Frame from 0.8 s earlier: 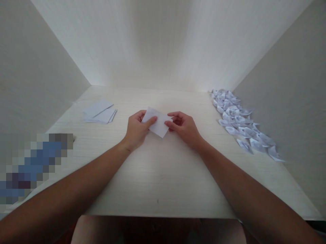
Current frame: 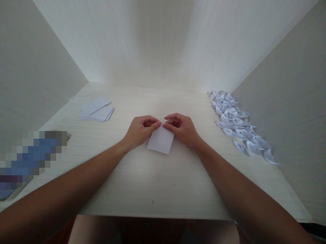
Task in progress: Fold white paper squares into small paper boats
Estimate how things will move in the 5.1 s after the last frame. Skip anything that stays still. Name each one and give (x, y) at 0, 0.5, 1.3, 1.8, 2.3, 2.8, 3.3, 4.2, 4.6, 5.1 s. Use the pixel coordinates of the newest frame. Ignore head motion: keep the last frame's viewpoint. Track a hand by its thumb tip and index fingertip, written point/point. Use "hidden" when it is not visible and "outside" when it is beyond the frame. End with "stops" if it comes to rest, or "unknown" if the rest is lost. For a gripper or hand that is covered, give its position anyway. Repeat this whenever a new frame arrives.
white paper square: (161, 139) (160, 130) (155, 123) (158, 119) (161, 119) (162, 121) stops
left hand: (162, 122)/(160, 125) (156, 116)/(154, 120) (148, 110)/(146, 114) (153, 112)/(152, 110) (160, 119)/(154, 111) (160, 121)/(155, 113) stops
right hand: (163, 125)/(164, 120) (164, 123)/(169, 117) (164, 130)/(159, 128) (161, 124)/(163, 128) (164, 120)/(166, 122) (166, 119)/(169, 112) (166, 120)/(166, 115) (167, 119)/(168, 114) stops

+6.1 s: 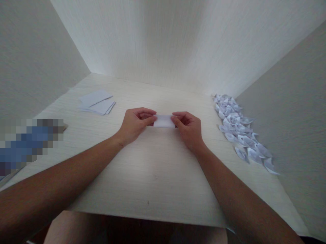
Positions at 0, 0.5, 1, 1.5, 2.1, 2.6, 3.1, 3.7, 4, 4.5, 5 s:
white paper square: (164, 121) (162, 122) (163, 122) (163, 121) (157, 126) (169, 126) (161, 127) stops
left hand: (160, 118)/(156, 113) (160, 117)/(156, 112) (160, 118)/(156, 113) (159, 116)/(156, 112) (158, 114)/(155, 108) (167, 128)/(170, 130) (167, 122)/(162, 116) (166, 121)/(161, 115) stops
right hand: (171, 117)/(171, 115) (169, 119)/(169, 116) (170, 118)/(169, 118) (170, 117)/(170, 115) (163, 128)/(165, 131) (169, 121)/(170, 126) (165, 122)/(166, 118) (167, 120)/(166, 116) (166, 121)/(167, 116) stops

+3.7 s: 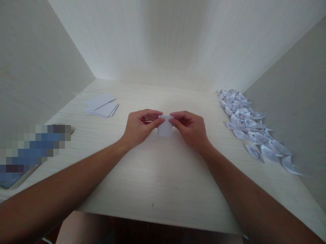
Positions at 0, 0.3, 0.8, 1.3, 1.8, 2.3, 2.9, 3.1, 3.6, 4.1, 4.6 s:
white paper square: (165, 126) (165, 127) (165, 127) (165, 127) (165, 127) (166, 128) (164, 134) (164, 136) (165, 140) (164, 142) (166, 147)
left hand: (168, 119)/(163, 114) (167, 120)/(162, 114) (166, 120)/(163, 114) (166, 120)/(163, 114) (167, 120)/(163, 114) (165, 118)/(163, 114) (165, 123)/(164, 116) (165, 124)/(164, 116) (167, 127)/(165, 117) (166, 130)/(163, 120) (169, 139)/(166, 127)
right hand: (169, 119)/(168, 115) (168, 120)/(169, 115) (168, 120)/(171, 114) (169, 120)/(171, 115) (169, 120)/(171, 116) (168, 121)/(171, 116) (166, 122)/(168, 127) (166, 123)/(168, 129) (164, 126)/(166, 132) (164, 127)/(166, 133) (162, 130)/(164, 138)

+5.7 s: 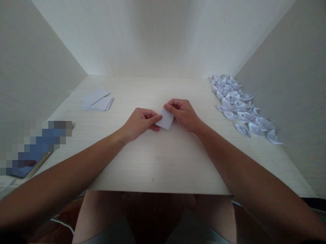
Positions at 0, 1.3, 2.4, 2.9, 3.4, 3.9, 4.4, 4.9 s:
white paper square: (166, 118) (156, 105) (163, 102) (165, 106) (164, 108) stops
left hand: (168, 116)/(163, 121) (155, 105)/(153, 99) (161, 108)/(162, 109) (163, 110)/(161, 110) (162, 109)/(160, 103) stops
right hand: (163, 106)/(166, 111) (164, 107)/(159, 109) (162, 106)/(166, 107) (168, 106)/(170, 112) (163, 108)/(169, 111) (162, 109)/(166, 101) (162, 109)/(165, 104) (162, 109)/(164, 105)

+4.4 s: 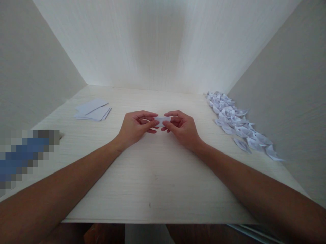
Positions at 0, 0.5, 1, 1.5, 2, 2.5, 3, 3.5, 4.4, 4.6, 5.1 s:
white paper square: (162, 121) (162, 122) (162, 123) (162, 127) (160, 129) (160, 134) (159, 134) (160, 128) (163, 125) (162, 124) (164, 128)
left hand: (162, 122)/(158, 116) (162, 121)/(159, 116) (162, 121)/(159, 118) (163, 123)/(159, 122) (161, 126)/(160, 121) (159, 129)/(160, 118) (158, 129)/(159, 119) (160, 130)/(159, 121) (163, 127)/(157, 123) (163, 127)/(157, 124) (162, 130)/(157, 119)
right hand: (161, 122)/(164, 116) (161, 121)/(163, 117) (161, 121)/(164, 118) (160, 122)/(163, 125) (160, 125)/(162, 129) (158, 128)/(161, 133) (157, 128)/(160, 132) (160, 123)/(161, 126) (162, 118)/(161, 121) (161, 116)/(160, 120) (161, 118)/(162, 122)

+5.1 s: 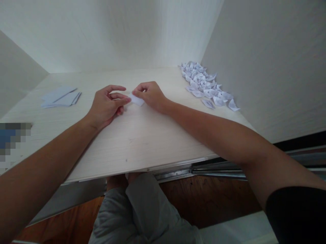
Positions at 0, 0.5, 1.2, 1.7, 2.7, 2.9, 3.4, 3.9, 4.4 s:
white paper square: (136, 100) (136, 97) (137, 95) (138, 93) (137, 93) (136, 93) (134, 91) (130, 90) (133, 94)
left hand: (132, 100)/(126, 92) (136, 98)/(132, 90) (140, 98)/(137, 90) (141, 100)/(139, 90) (141, 102)/(138, 89) (139, 101)/(135, 88) (136, 93)/(134, 83) (131, 89)/(128, 84) (132, 90)/(128, 92)
right hand: (131, 91)/(134, 96) (132, 89)/(135, 92) (134, 87)/(136, 91) (135, 85)/(137, 89) (135, 85)/(138, 89) (136, 84)/(139, 89) (134, 88)/(137, 92) (130, 79)/(136, 90) (127, 88)/(133, 94)

